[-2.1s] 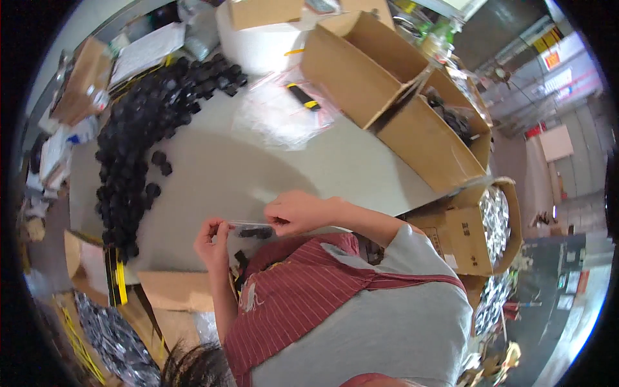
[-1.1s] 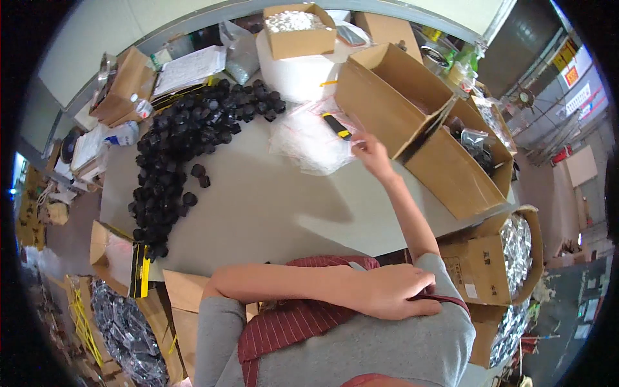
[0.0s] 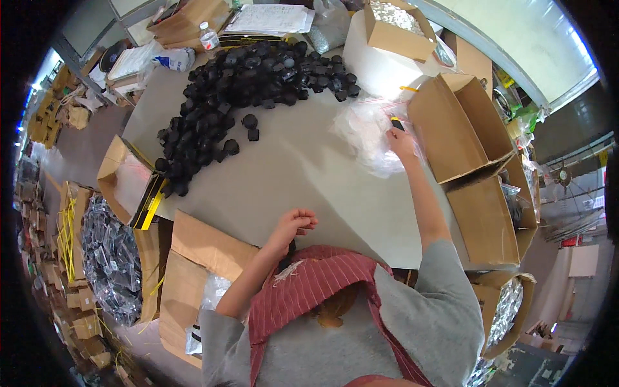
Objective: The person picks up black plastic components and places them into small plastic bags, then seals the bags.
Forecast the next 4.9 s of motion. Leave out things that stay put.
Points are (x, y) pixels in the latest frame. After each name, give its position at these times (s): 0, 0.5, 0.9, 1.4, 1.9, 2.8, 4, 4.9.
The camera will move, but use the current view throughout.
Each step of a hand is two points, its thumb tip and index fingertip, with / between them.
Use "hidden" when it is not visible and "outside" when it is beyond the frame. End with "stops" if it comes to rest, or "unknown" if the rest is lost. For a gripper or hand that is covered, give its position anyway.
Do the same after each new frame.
yellow and black utility knife: (398, 125) (398, 125) (353, 148) (371, 121) (397, 140) stops
small clear zip bag: hidden (344, 166) (339, 174) (344, 164) (331, 158) (294, 243) (247, 245) (270, 198)
left hand: (307, 219)/(312, 215) (314, 179)/(317, 179) (334, 185)/(325, 179) (325, 170)/(326, 165) (320, 170)/(321, 163) (285, 245)/(291, 229) (274, 252)/(264, 256) (262, 219)/(260, 227)
right hand: (388, 132)/(390, 133) (348, 167)/(347, 164) (348, 150)/(359, 140) (375, 130)/(374, 115) (365, 152)/(374, 134) (304, 248)/(281, 231) (270, 267)/(267, 264) (286, 191)/(281, 186)

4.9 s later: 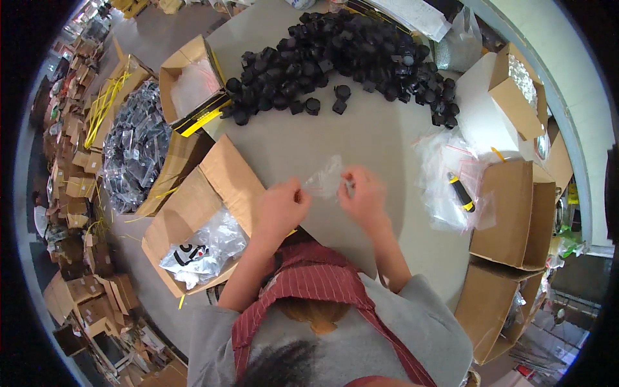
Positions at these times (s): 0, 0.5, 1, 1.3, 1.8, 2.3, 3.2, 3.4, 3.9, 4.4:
small clear zip bag: (325, 178) (305, 167) (303, 148) (308, 162) (321, 164) (324, 170) (318, 171) (315, 181) (319, 174) (329, 169)
pair of black plastic components: (341, 100) (341, 100) (336, 112) (362, 158) (346, 201) (341, 196) (341, 190) stops
left hand: (306, 193)/(300, 198) (287, 183)/(283, 178) (294, 171)/(297, 163) (304, 190)/(309, 177) (329, 194)/(331, 182) (328, 191)/(327, 184) (331, 202)/(332, 192) (332, 201)/(333, 193) (327, 199)/(331, 190) (320, 199)/(320, 189)
right hand: (344, 181)/(343, 174) (322, 168)/(318, 144) (341, 128)/(334, 117) (364, 168)/(363, 155) (351, 196)/(340, 195) (340, 201)/(346, 203) (346, 200)/(339, 189) (348, 191)/(346, 190) (348, 196)/(344, 202) (339, 200)/(338, 204)

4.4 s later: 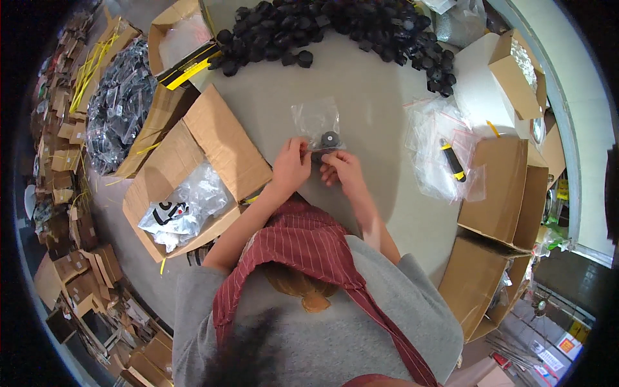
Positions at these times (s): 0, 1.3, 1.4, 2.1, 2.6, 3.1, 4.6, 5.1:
small clear zip bag: (317, 124) (299, 119) (300, 118) (300, 121) (297, 116) (300, 119) (306, 127) (303, 130)
pair of black plastic components: (326, 146) (302, 123) (300, 121) (293, 113) (289, 108) (290, 107) (299, 119) (294, 124)
pair of black plastic components: (299, 59) (299, 59) (299, 59) (299, 59) (299, 59) (301, 72) (322, 143) (317, 136)
left hand: (306, 154)/(306, 144) (312, 157)/(309, 154) (312, 157)/(309, 154) (311, 158)/(308, 154) (306, 153)/(301, 149) (307, 155)/(303, 151) (312, 164)/(310, 161) (316, 171)/(313, 168)
right hand: (326, 156)/(325, 161) (313, 160)/(302, 136) (311, 159)/(300, 135) (313, 157)/(306, 133) (315, 151)/(311, 142) (304, 80)/(307, 62) (321, 158)/(332, 142) (309, 149)/(321, 152)

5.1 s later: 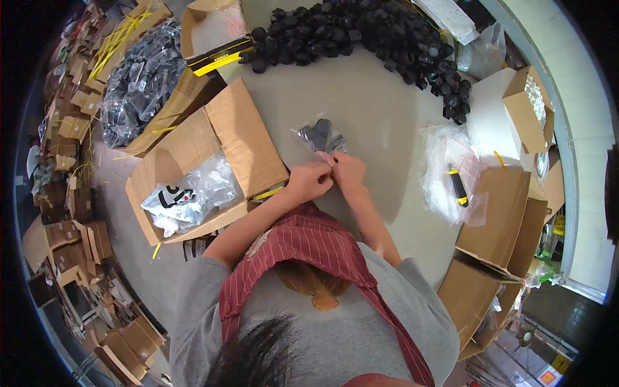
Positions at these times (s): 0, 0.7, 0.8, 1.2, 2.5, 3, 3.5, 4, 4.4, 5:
small clear zip bag: (321, 137) (334, 158) (340, 169) (350, 166) (342, 171) (343, 162) (481, 243) (496, 307) stops
small clear zip bag: hidden hidden hidden hidden hidden (480, 212) (480, 212) (480, 212) (486, 189) (485, 174)
left hand: (329, 178)/(326, 175) (330, 151)/(324, 143) (337, 159)/(332, 140) (346, 163)/(347, 152) (333, 151)/(332, 146) (367, 200)/(368, 201) (357, 188)/(365, 181) unknown
right hand: (324, 156)/(335, 161) (353, 166)/(355, 165) (357, 166)/(361, 165) (361, 170)/(362, 169) (365, 174)/(366, 173) (383, 184)/(349, 190) (466, 241)/(474, 233) (456, 191)/(462, 186) (476, 192)/(485, 187) (473, 186)/(471, 179)

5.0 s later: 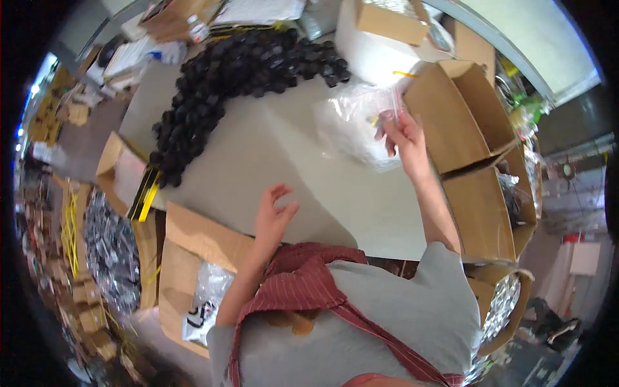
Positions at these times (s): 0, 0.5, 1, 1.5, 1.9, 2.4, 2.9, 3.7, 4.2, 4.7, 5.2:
small clear zip bag: (385, 106) (278, 182) (267, 199) (275, 198) (249, 201) (198, 276) (202, 265) (231, 189) (242, 197) (256, 196) (253, 192)
cluster of black plastic components: hidden hidden hidden (168, 167) (168, 167) (163, 166) (196, 139) (267, 108) stops
pair of black plastic components: hidden hidden hidden hidden hidden hidden hidden (261, 149) (281, 197) (291, 207) (285, 196)
left hand: (295, 205)/(283, 186) (264, 193)/(252, 179) (290, 204)/(286, 207) (284, 206)/(281, 209) (262, 209)/(255, 210) (210, 280)/(209, 287) (210, 270)/(209, 277) (253, 199)/(249, 185) (269, 206)/(267, 195) (276, 206)/(273, 193) (282, 205)/(276, 190)
right hand: (389, 123)/(384, 118) (315, 178)/(310, 182) (293, 205)/(299, 205) (294, 204)/(300, 203) (269, 198)/(252, 191) (179, 193)/(176, 185) (212, 158)/(204, 156) (262, 164)/(258, 147) (295, 191)/(281, 193) (289, 199)/(292, 207) (290, 198)/(283, 196)

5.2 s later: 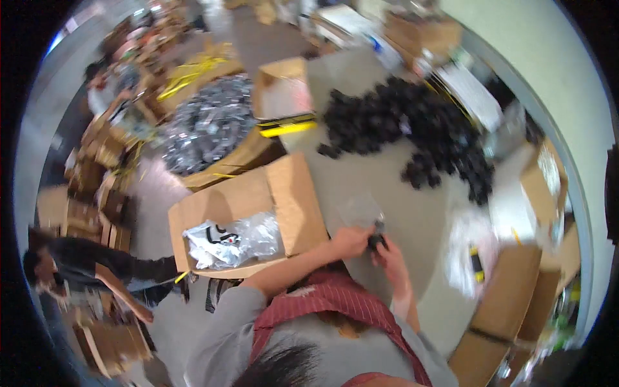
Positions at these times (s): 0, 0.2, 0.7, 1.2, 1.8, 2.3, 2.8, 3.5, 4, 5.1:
small clear zip bag: (361, 213) (361, 216) (365, 208) (372, 208) (372, 208) (372, 219) (372, 214) (376, 213) (374, 214) (379, 214)
pair of black plastic components: (376, 238) (375, 237) (374, 216) (371, 214) (372, 204) (374, 207) (374, 206) (375, 207) (374, 207) (378, 214)
pair of black plastic components: hidden hidden hidden hidden hidden (417, 182) (389, 237) (382, 240) (376, 240) (389, 247)
left hand: (364, 241)/(372, 227) (367, 236)/(373, 227) (376, 239)/(381, 230) (376, 238)/(378, 228) (368, 240)/(370, 230) (362, 241)/(361, 239) (363, 238)/(361, 234) (364, 243)/(370, 234) (368, 239)/(372, 232) (390, 237)/(391, 235)
right hand: (378, 242)/(374, 237) (379, 245)/(376, 238) (374, 237)/(374, 231) (368, 234)/(374, 228) (370, 245)/(369, 233) (410, 194)/(418, 179) (396, 243)/(390, 239) (383, 242)/(382, 246) (374, 245)/(374, 244) (386, 251)/(392, 253)

